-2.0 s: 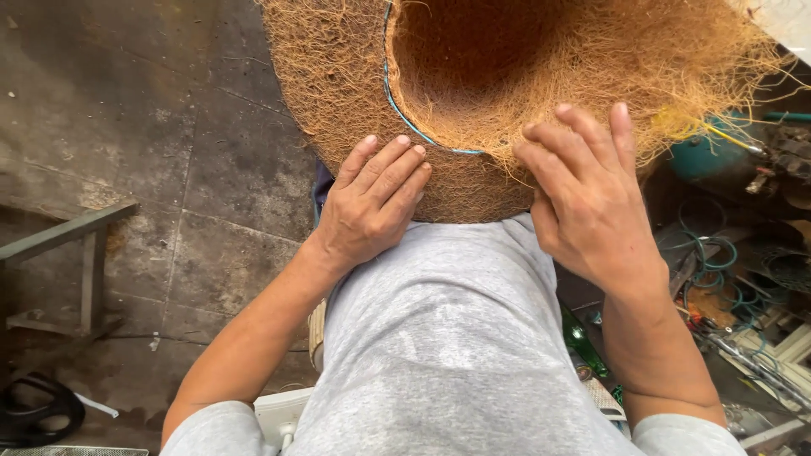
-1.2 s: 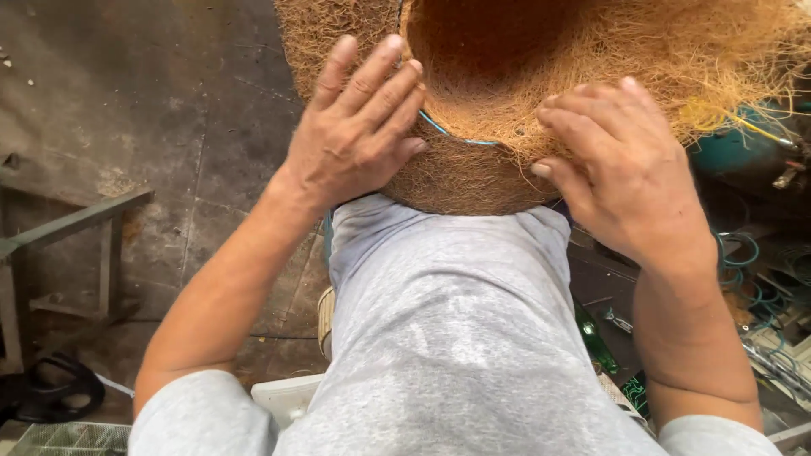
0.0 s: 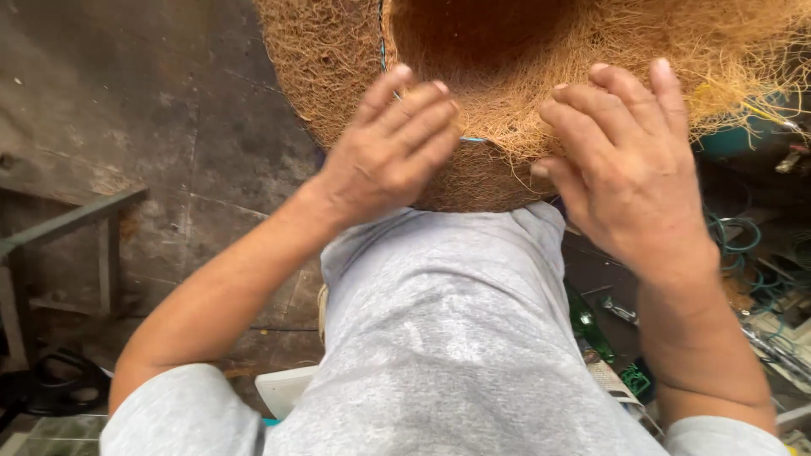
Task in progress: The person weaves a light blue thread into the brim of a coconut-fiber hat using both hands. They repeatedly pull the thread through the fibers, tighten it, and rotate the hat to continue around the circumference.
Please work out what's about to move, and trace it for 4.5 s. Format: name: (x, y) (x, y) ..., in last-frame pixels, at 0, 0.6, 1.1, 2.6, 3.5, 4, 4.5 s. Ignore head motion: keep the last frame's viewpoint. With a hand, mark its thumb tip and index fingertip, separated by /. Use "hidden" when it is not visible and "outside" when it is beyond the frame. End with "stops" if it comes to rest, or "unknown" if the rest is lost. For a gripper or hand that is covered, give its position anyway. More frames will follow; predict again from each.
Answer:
left hand: (442, 131)/(456, 125) (476, 165)/(495, 142) (487, 178)/(501, 129) (489, 180)/(504, 124) (490, 170)/(494, 124) stops
right hand: (526, 160)/(542, 111) (523, 127)/(539, 134) (531, 117)/(541, 120) (536, 129)/(541, 109) stops

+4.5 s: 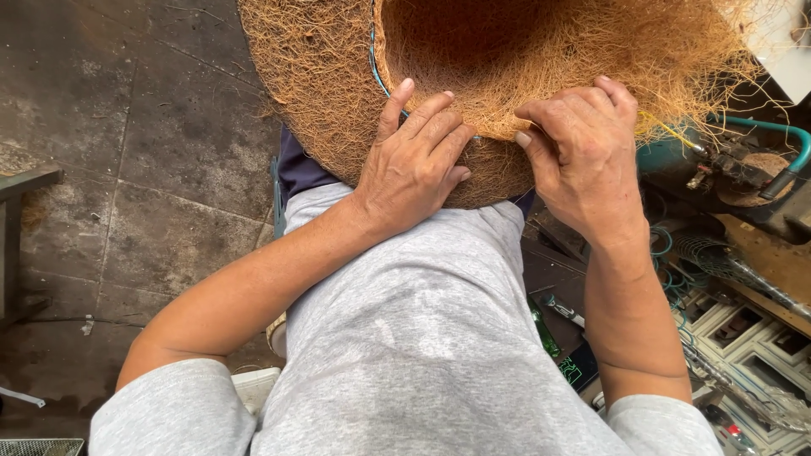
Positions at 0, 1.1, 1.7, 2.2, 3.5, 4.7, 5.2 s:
brown coconut-fiber hat: (470, 48) (467, 50) (468, 54) (467, 54) (467, 47) (484, 25) (472, 29)
left hand: (471, 168)/(472, 127) (465, 143)/(460, 130) (464, 134)/(463, 135) (460, 132)/(471, 128) (456, 133)/(474, 129) (533, 130)/(517, 125) (523, 133)/(520, 129)
right hand: (519, 128)/(521, 114) (488, 141)/(495, 138) (488, 116)/(504, 126) (485, 116)/(506, 124) (576, 157)/(593, 144) (572, 136)/(579, 153) (527, 173)/(542, 171)

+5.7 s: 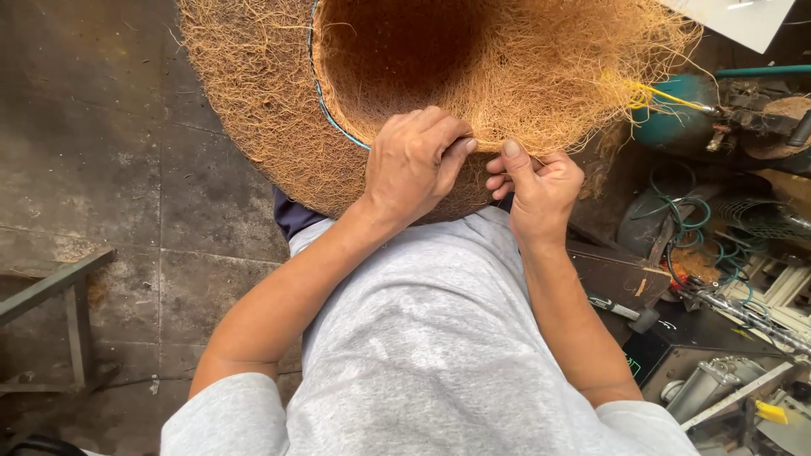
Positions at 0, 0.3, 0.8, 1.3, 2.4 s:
brown coconut-fiber hat: (405, 62) (404, 62) (415, 53) (403, 42) (771, 213)
left hand: (471, 138)/(468, 138) (471, 134)/(468, 136) (471, 141)/(471, 118) (239, 31)/outside (630, 260)/(653, 225)
right hand: (506, 138)/(501, 159) (506, 139)/(501, 161) (486, 155)/(485, 171) (761, 44)/(770, 33) (659, 388)/(668, 392)

